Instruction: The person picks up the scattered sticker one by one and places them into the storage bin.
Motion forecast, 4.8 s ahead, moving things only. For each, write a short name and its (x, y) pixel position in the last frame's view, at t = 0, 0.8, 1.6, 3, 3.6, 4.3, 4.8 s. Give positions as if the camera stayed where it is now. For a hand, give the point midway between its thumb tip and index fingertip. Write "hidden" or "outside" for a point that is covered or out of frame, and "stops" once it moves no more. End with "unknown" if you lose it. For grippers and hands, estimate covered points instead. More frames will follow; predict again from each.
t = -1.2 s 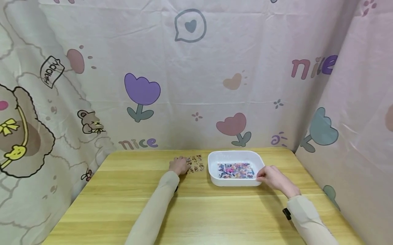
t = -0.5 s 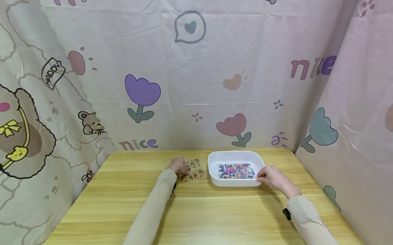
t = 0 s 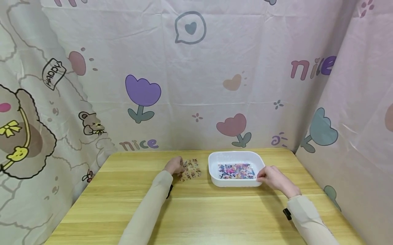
clear sticker sheet: (190, 169) (190, 168) (194, 151) (225, 157) (228, 162) (228, 168) (230, 171)
left hand: (179, 170) (177, 156) (180, 139) (210, 152) (213, 157) (215, 162) (215, 169)

